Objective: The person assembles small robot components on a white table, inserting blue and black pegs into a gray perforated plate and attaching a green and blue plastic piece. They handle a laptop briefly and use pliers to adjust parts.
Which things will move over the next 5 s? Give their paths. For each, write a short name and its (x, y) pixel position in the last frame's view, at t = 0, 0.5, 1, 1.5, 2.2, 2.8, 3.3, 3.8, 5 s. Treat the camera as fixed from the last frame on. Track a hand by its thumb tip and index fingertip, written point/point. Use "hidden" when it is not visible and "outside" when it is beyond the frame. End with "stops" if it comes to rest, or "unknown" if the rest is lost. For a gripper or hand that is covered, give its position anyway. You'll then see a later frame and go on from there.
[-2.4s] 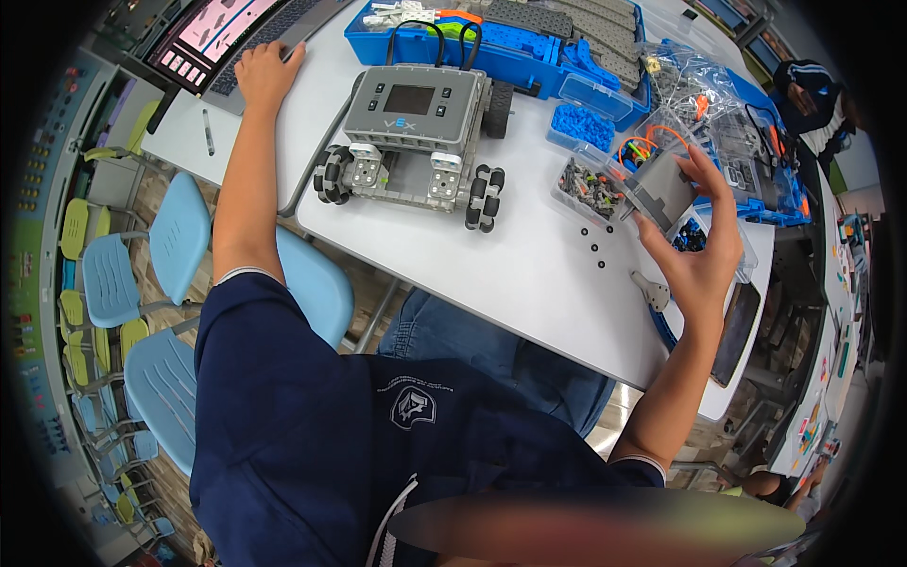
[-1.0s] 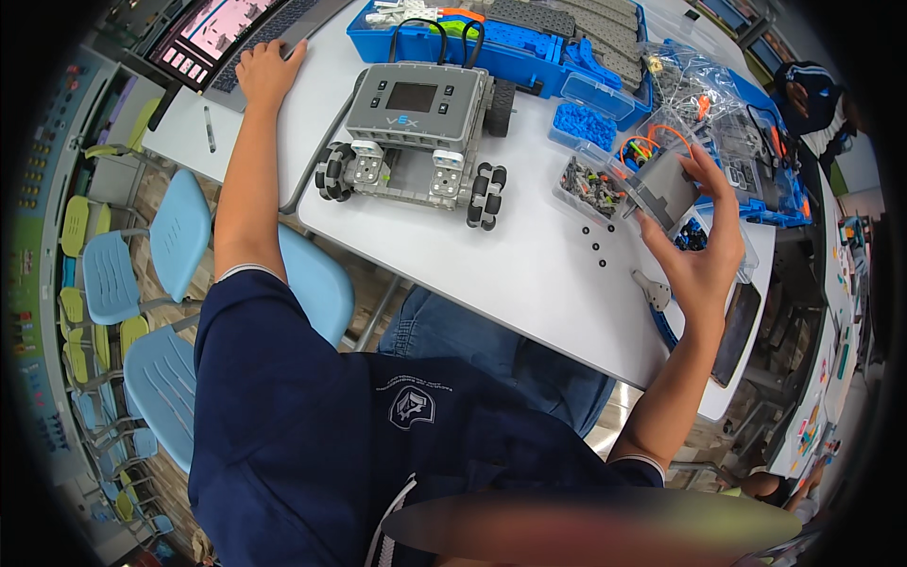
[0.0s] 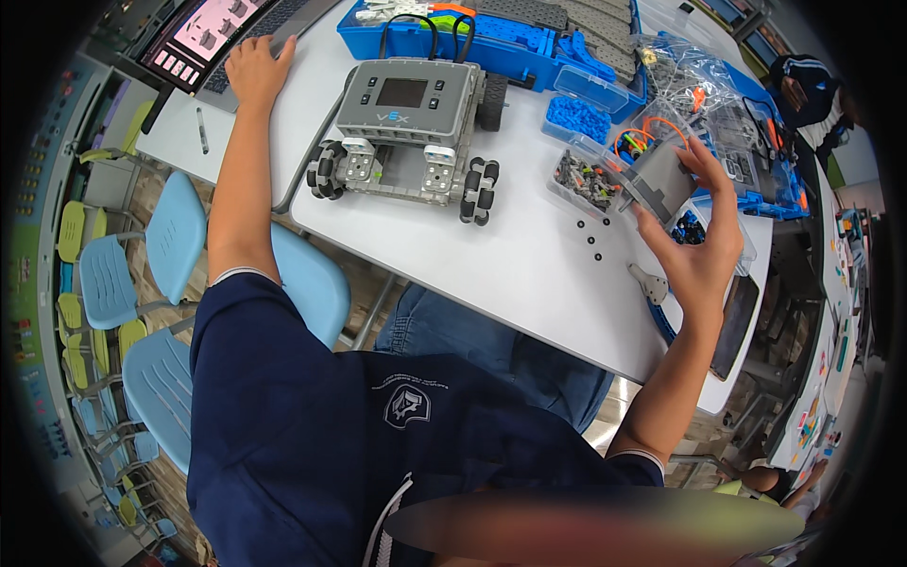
gray motor with perforated plate: (659, 181) (660, 186) (735, 184) (658, 303) (599, 269) (588, 292) (587, 286) (593, 278) (606, 273)
left hand: (293, 41)/(266, 36) (286, 38)/(272, 31) (275, 7)/outside (593, 380)/(632, 257) (582, 294)/(595, 246) (569, 308)/(589, 272) (564, 296)/(593, 263) (571, 289)/(599, 258) (590, 297)/(621, 247)
right hand: (647, 209)/(689, 137) (645, 210)/(689, 139) (766, 196)/(732, 154) (670, 272)/(649, 251) (719, 231)/(720, 237) (713, 252)/(712, 241) (712, 246)/(710, 234) (690, 233)/(698, 215) (700, 189)/(703, 186)

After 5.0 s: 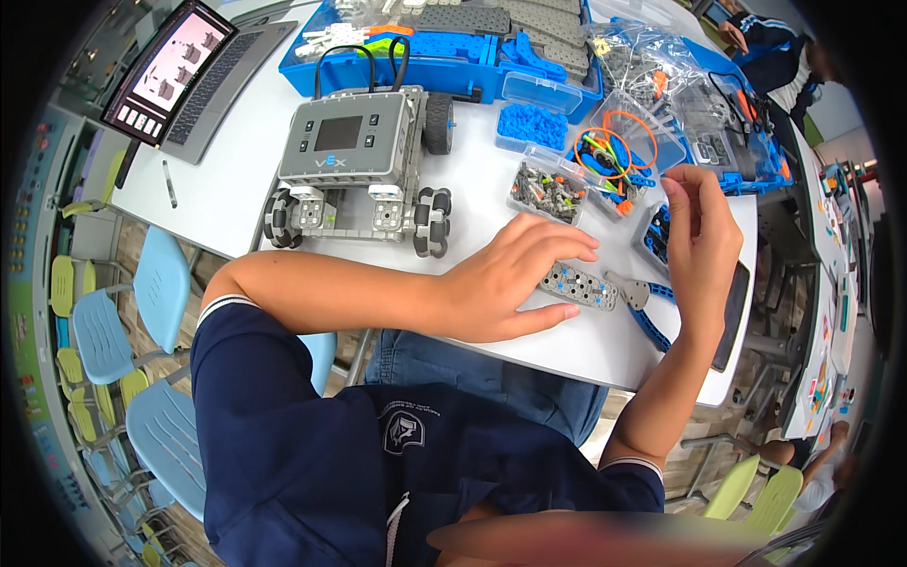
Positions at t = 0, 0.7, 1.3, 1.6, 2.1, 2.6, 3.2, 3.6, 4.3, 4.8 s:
small black peg: hidden (652, 189) (591, 228) (614, 221) hidden hidden hidden hidden (633, 193) (600, 232)
left hand: (566, 312)/(592, 257) (564, 305)/(588, 244) (561, 322)/(555, 241) (347, 431)/(225, 451) unknown
right hand: (671, 181)/(674, 177) (660, 192)/(660, 183) (610, 217)/(611, 214) (630, 213)/(633, 213) unknown

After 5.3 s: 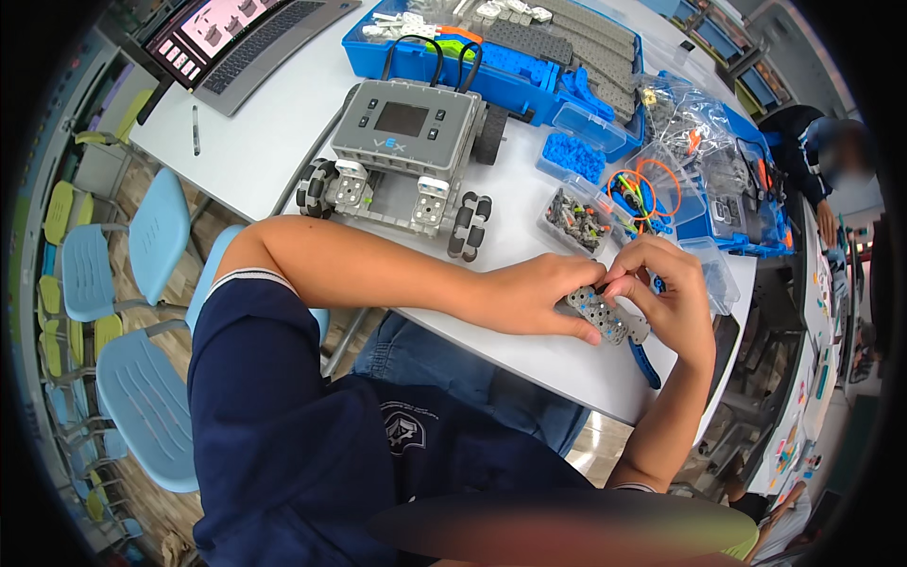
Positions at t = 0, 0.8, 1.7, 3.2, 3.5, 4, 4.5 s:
small black peg: (599, 288) (594, 282) (588, 271) hidden (600, 263) hidden hidden
left hand: (588, 345)/(604, 297) (582, 343)/(603, 304) (578, 331)/(594, 290) (576, 316)/(572, 290) (577, 332)/(575, 297) (580, 338)/(577, 294) (576, 337)/(569, 300)
right hand: (606, 284)/(616, 277) (603, 277)/(611, 267) (599, 265)/(605, 253) (560, 295)/(564, 276) (597, 252)/(600, 244) (596, 271)/(591, 263) (602, 274)/(595, 271)

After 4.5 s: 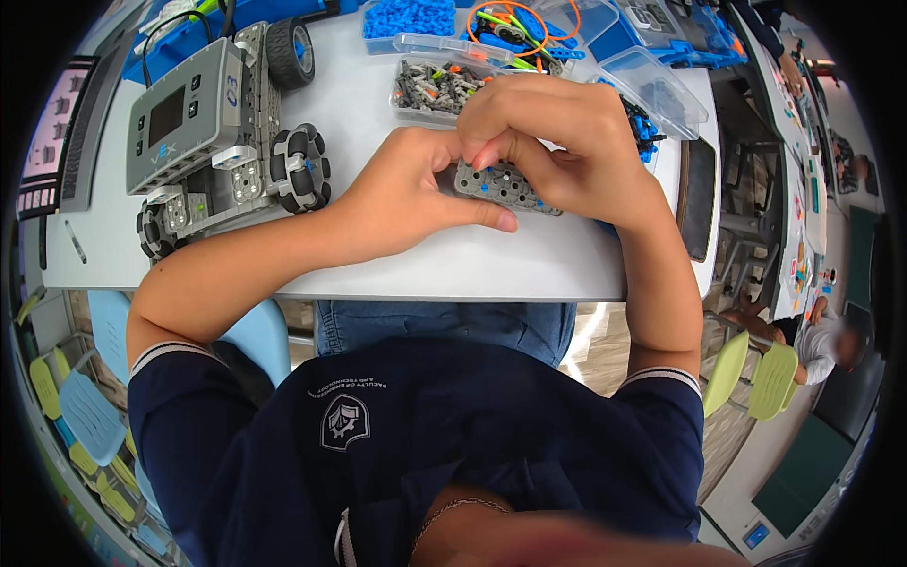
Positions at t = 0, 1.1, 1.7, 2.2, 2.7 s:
left hand: (508, 228)/(484, 185) (498, 226)/(519, 176) (497, 221)/(514, 171) (502, 220)/(515, 170) (500, 214)/(519, 158)
right hand: (504, 141)/(486, 142) (618, 85)/(615, 74) (654, 116)/(650, 107) (621, 103)/(629, 100) (591, 146)/(612, 132)

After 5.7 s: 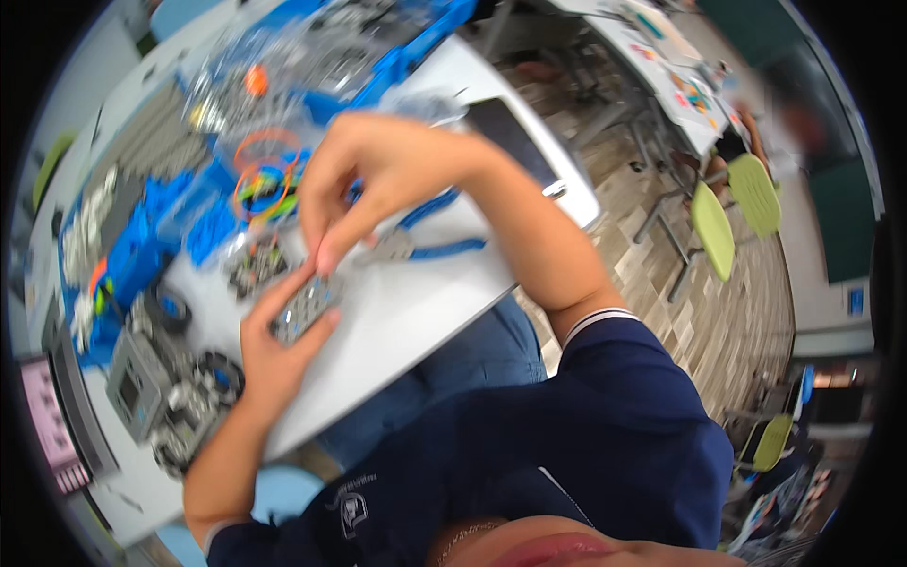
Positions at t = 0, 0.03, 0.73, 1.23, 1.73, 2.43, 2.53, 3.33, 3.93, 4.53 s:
gray motor with perforated plate: (303, 308) (307, 306) (322, 291) (323, 289) (324, 289) (327, 289) (325, 289) (329, 291) (346, 281) (351, 270)
small black peg: hidden hidden (333, 257) (330, 259) (331, 260) (330, 266) (330, 262) (333, 266) (364, 260) (355, 256)
left hand: (334, 317)/(314, 263) (335, 317)/(315, 263) (348, 302)/(327, 256) (351, 302)/(328, 255) (353, 304)/(334, 254) (354, 304)/(334, 256) (355, 305)/(334, 254) (354, 305)/(337, 257) (380, 303)/(349, 241) (347, 283)/(350, 252)
right hand: (328, 270)/(315, 261) (329, 264)/(317, 254) (345, 244)/(331, 239) (334, 251)/(325, 246) (339, 244)/(326, 241) (339, 250)/(325, 248) (335, 250)/(323, 246) (345, 253)/(332, 251) (368, 260)/(365, 243) (365, 268)/(358, 244)

